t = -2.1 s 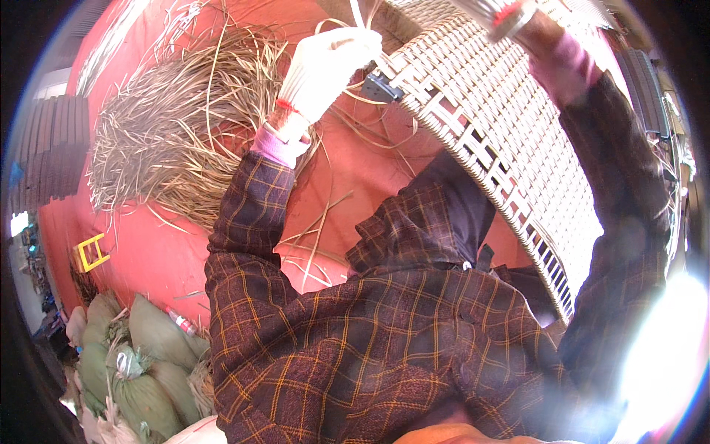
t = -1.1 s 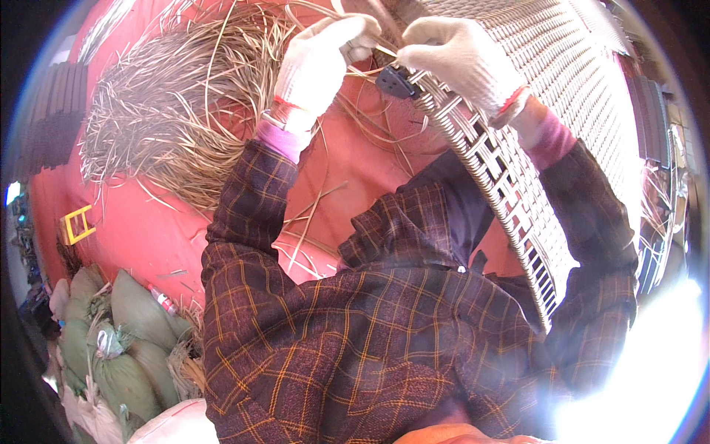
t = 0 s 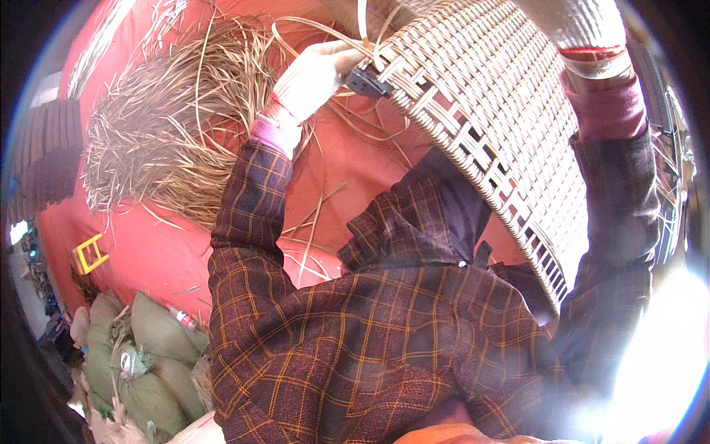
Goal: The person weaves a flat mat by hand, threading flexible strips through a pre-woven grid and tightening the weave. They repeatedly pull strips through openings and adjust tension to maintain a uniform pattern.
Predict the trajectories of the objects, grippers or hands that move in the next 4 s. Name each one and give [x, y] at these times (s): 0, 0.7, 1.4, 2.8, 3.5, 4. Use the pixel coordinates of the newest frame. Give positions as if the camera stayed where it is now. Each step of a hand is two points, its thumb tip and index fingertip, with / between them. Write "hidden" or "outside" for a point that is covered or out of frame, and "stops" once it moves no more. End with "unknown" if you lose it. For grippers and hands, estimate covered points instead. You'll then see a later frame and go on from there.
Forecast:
woven wicker panel: [505, 111] [504, 114] [486, 88] [534, 95] [544, 104] [547, 111]
pair of beige weaving strips: [362, 24] [355, 30] [354, 10] [351, 41] [349, 32] [378, 33]
left hand: [353, 80]/[368, 57] [364, 77]/[373, 54] [357, 41]/[366, 42] [358, 39]/[367, 40] [359, 53]/[373, 42] [384, 51]/[389, 46]

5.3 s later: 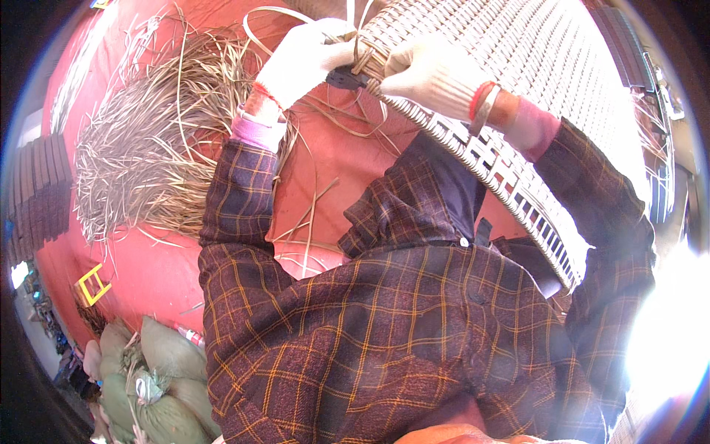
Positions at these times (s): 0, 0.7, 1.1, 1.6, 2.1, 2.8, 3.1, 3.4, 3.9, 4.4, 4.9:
woven wicker panel: [527, 78] [528, 77] [533, 80] [524, 71] [530, 66] [528, 103] [536, 106] [538, 104] [539, 111] [549, 109] [535, 121]
pair of beige weaving strips: [357, 28] [360, 32] [346, 25] [338, 12] [336, 11] [333, 12] [329, 10] [327, 9] [312, 7] [307, 7] [320, 10]
left hand: [363, 50]/[364, 41] [364, 53]/[361, 40] [356, 49]/[359, 39] [343, 50]/[355, 39] [343, 55]/[353, 41] [351, 49]/[352, 39] [351, 51]/[353, 42] [353, 47]/[355, 41] [346, 50]/[348, 35] [339, 46]/[346, 31] [345, 51]/[349, 32]
right hand: [388, 87]/[392, 82] [392, 64]/[398, 64] [386, 49]/[382, 43] [366, 55]/[363, 44] [352, 16]/[355, 10] [445, 124]/[449, 116] [444, 118]/[444, 114] [449, 109]/[445, 98] [413, 87]/[413, 84] [418, 78]/[424, 76] [477, 155]/[480, 141]

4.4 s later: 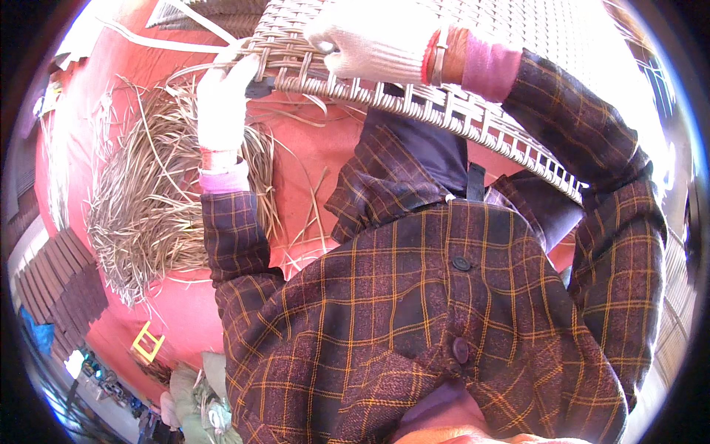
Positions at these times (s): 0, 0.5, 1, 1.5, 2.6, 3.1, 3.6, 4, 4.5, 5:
woven wicker panel: [494, 22] [478, 41] [478, 40] [483, 37] [474, 32] [474, 33] [466, 54] [464, 50] stops
right hand: [337, 51]/[343, 45] [426, 103]/[425, 86] [425, 99]/[415, 83] [415, 90]/[398, 79] [397, 89]/[374, 79] [396, 92]/[369, 78] [461, 128]/[454, 111] [444, 109]/[444, 93] [441, 103]/[442, 93] [421, 88]/[421, 72]

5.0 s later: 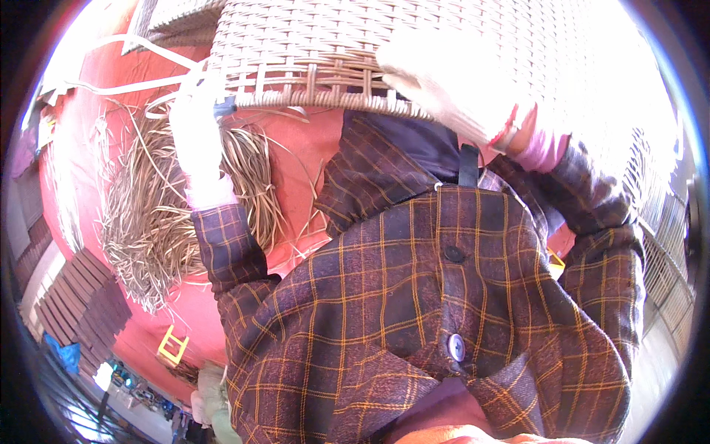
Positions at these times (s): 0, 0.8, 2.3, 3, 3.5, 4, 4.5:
woven wicker panel: [433, 22] [436, 56] [449, 53] [428, 7] [432, 19] [446, 24] [451, 46]
pair of beige weaving strips: [161, 81] [162, 78] [490, 90] [464, 86] [479, 93] [481, 81] [517, 93]
left hand: [209, 85]/[213, 66] [196, 88]/[199, 71] [199, 99]/[191, 78] [207, 91]/[210, 73] [203, 89]/[206, 74] [213, 81]/[210, 64] [209, 83]/[209, 64]
right hand: [385, 76]/[383, 57] [506, 143]/[509, 122] [555, 84]/[547, 68] [505, 101]/[500, 84] [517, 99]/[510, 104] [531, 45]/[535, 75] [524, 126]/[522, 102]

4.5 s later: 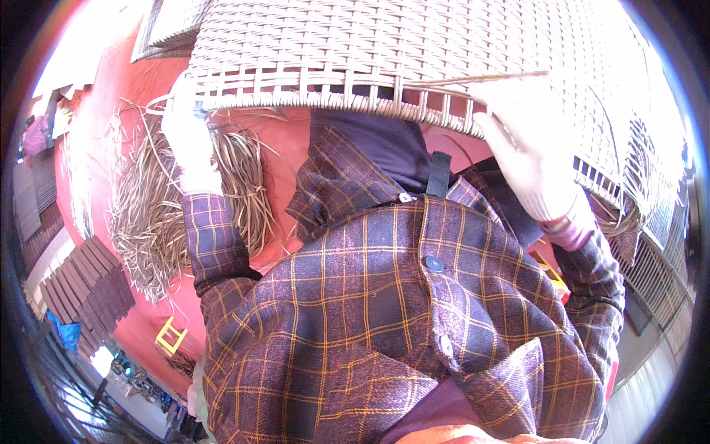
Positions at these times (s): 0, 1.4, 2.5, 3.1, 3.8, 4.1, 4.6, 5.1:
woven wicker panel: [410, 39] [397, 8] [407, 4] outside [374, 12] [361, 5] outside [356, 5]
pair of beige weaving strips: [477, 79] [440, 75] [457, 97] [457, 87] [521, 93] [351, 110] stops
left hand: [190, 91]/[193, 74] [198, 116]/[202, 107] [195, 83]/[193, 78] [209, 89]/[200, 76] [204, 97]/[197, 81] [224, 107]/[215, 80] [231, 75]/[246, 60] [231, 78]/[251, 57]
right hand: [489, 116]/[485, 88] [493, 111]/[491, 97] [571, 105]/[551, 119] [562, 84]/[536, 94] [618, 80]/[608, 85] [537, 53]/[522, 34] [334, 166]/[285, 143] [338, 121]/[280, 95]

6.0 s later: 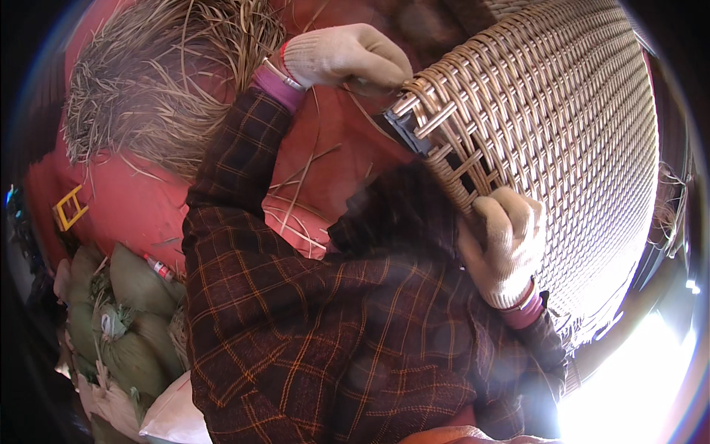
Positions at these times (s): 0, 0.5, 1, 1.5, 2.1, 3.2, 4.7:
woven wicker panel: [555, 144] [564, 137] [578, 137] [600, 164] [600, 164] [600, 164] [524, 127]
beige weaving strip: [397, 91] [421, 57] [401, 160] [555, 164] [407, 19] [581, 91] [505, 310]
left hand: [392, 89]/[403, 92] [422, 26]/[417, 42] [493, 244]/[505, 216] [529, 149]/[552, 150] unknown
right hand: [480, 223]/[484, 199] [486, 219]/[494, 197] [510, 176]/[493, 159] [569, 186]/[557, 171] [641, 188]/[641, 177] [572, 105]/[559, 81] [491, 298]/[493, 291]

